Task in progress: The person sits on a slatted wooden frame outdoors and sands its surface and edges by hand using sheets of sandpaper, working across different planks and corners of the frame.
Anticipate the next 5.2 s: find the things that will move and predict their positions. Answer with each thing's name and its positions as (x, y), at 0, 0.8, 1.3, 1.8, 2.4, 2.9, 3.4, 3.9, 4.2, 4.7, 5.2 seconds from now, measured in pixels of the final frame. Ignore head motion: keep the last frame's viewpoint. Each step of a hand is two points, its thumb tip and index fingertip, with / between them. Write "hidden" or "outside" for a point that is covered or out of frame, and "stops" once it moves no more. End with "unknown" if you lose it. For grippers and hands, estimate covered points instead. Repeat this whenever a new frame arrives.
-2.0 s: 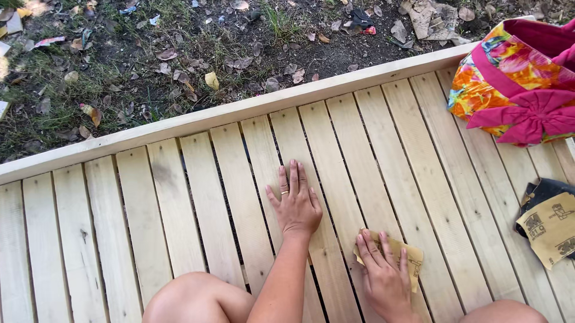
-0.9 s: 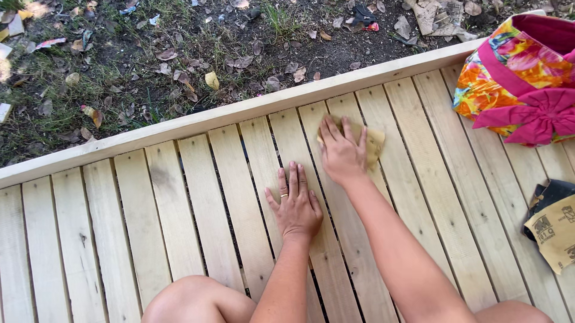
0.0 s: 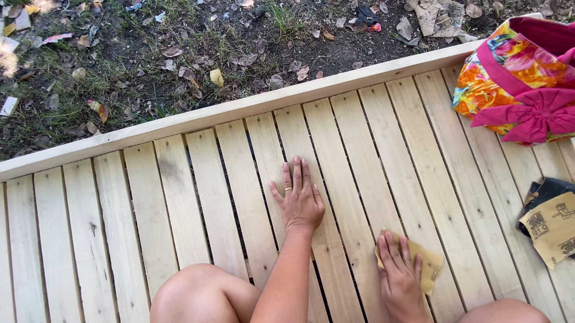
folded piece of sandpaper: (410, 260) (399, 249) (404, 241) (381, 141) (418, 252) (386, 151) (396, 160) (431, 261) (412, 186) (443, 249) (423, 187)
left hand: (313, 188)/(302, 161) (316, 181)/(304, 155) (317, 173)/(300, 149) (314, 161)/(303, 132) (319, 160)/(306, 133) (321, 160)/(309, 132) (317, 166)/(307, 138) (330, 169)/(326, 142) (338, 177)/(333, 148) stops
right hand: (380, 262)/(379, 233) (368, 246)/(370, 220) (377, 234)/(381, 211) (351, 140)/(356, 119) (386, 254)/(388, 226) (357, 158)/(357, 136) (369, 163)/(369, 141) (400, 266)/(401, 232) (378, 184)/(386, 161) (407, 246)/(411, 221) (389, 189)/(391, 166)

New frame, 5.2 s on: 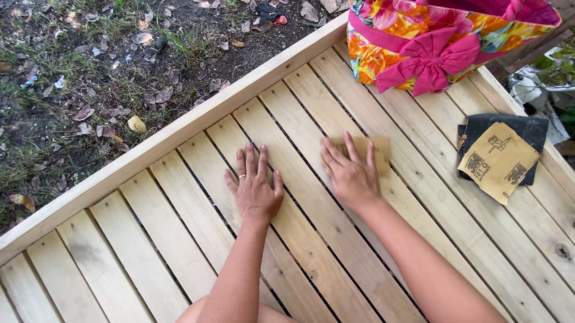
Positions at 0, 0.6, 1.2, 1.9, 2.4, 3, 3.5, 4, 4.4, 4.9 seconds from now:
folded piece of sandpaper: (358, 156) (368, 183) (316, 121) (335, 111) (421, 228) (389, 162) (393, 146) (369, 140) (359, 133) (349, 132)
left hand: (275, 174)/(262, 147) (275, 171)/(261, 144) (276, 174)/(262, 146) (295, 168)/(279, 141) (297, 162)/(282, 135) stops
right hand: (327, 169)/(322, 146) (337, 190)/(333, 168) (287, 126)/(285, 103) (306, 116)/(306, 93) (388, 236)/(384, 207) (360, 170)/(358, 142) (390, 122)/(395, 129) (363, 142)/(362, 130) (362, 138)/(353, 124) (359, 144)/(344, 123)

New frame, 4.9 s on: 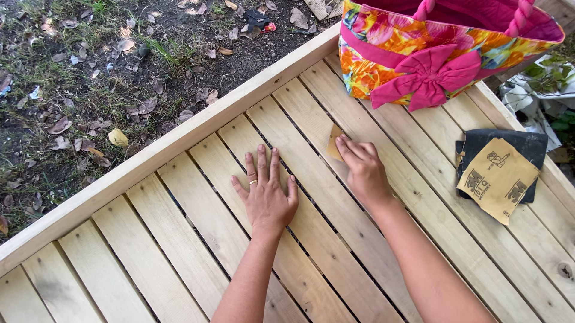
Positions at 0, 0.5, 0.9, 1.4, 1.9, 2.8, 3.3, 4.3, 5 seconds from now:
folded piece of sandpaper: (342, 145) (349, 152) (352, 156) (336, 142) (330, 135) (308, 121) (296, 117) (382, 216) (316, 124)
left hand: (290, 179)/(273, 150) (290, 179)/(272, 149) (288, 179)/(270, 150) (287, 181)/(269, 150) (287, 180)/(269, 151) (282, 183)/(265, 154) (276, 188)/(259, 159) (281, 180)/(264, 151) (282, 182)/(265, 153)
right hand: (352, 158)/(336, 136) (357, 160)/(343, 141) (363, 166)/(347, 146) (348, 152)/(333, 134) (341, 146)/(329, 128) (320, 131)/(310, 113) (303, 128)/(298, 113) (382, 229)/(368, 204) (300, 138)/(300, 114)

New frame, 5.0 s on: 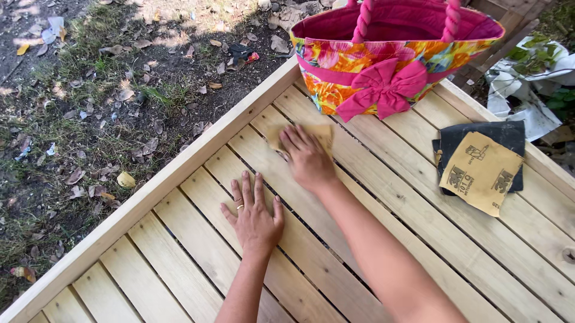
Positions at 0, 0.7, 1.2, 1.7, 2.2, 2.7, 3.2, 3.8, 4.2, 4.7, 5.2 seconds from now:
folded piece of sandpaper: (300, 139) (287, 130) (377, 230) (361, 208) (330, 162) (335, 181) (333, 199) (310, 178) (336, 218) (394, 266) (264, 136)
left hand: (275, 199)/(256, 173) (282, 200)/(265, 174) (290, 199)/(268, 175) (294, 195)/(270, 169) (295, 192)/(273, 165) (296, 187)/(274, 161) (294, 191)/(274, 165) (287, 192)/(265, 169) (284, 194)/(263, 171) (281, 194)/(262, 172) (274, 202)/(253, 180)
right hand: (288, 154)/(284, 132) (275, 145)/(273, 122) (363, 248)/(358, 219) (352, 227)/(344, 199) (316, 180)/(312, 155) (342, 194)/(343, 163) (352, 211)/(340, 184) (328, 189)/(320, 165) (360, 229)/(345, 202) (410, 278)/(401, 244) (279, 149)/(278, 122)

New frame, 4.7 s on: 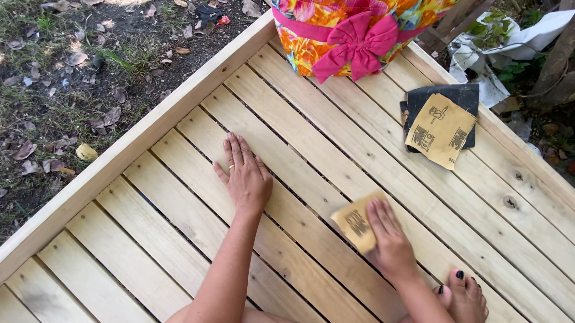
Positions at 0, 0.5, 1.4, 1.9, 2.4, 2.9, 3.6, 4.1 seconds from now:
folded piece of sandpaper: (362, 221) (237, 102) (534, 174) outside outside (520, 266) outside (489, 206)
stack of tan and black sandpaper sheets: (440, 127) (440, 127) (440, 127) (440, 127) (440, 127) (440, 127) (391, 116) (416, 146)
left hand: (256, 159)/(236, 138) (250, 166)/(228, 145) (511, 179)/(512, 129) outside outside (380, 163)/(369, 140) (384, 121)/(344, 90) (385, 136)/(374, 124)
right hand: (376, 230)/(369, 201) (254, 115)/(251, 87) (536, 195)/(531, 172) outside outside (493, 253)/(516, 246) outside (469, 210)/(472, 192)

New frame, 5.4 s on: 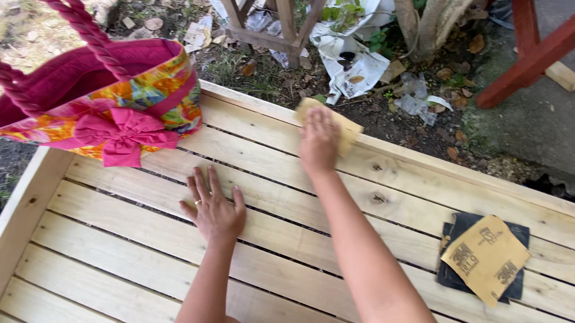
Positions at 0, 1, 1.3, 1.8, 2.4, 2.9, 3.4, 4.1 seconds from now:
folded piece of sandpaper: (330, 126) (371, 146) (344, 133) (357, 153) (351, 141) (355, 130) (343, 140) (334, 139)
right hand: (302, 127)/(310, 110) (347, 147)/(351, 130) (332, 141)/(330, 123) (359, 160)/(361, 135) (353, 152)/(360, 131) (348, 142)/(358, 123) (342, 152)/(349, 128) (340, 147)/(348, 126)

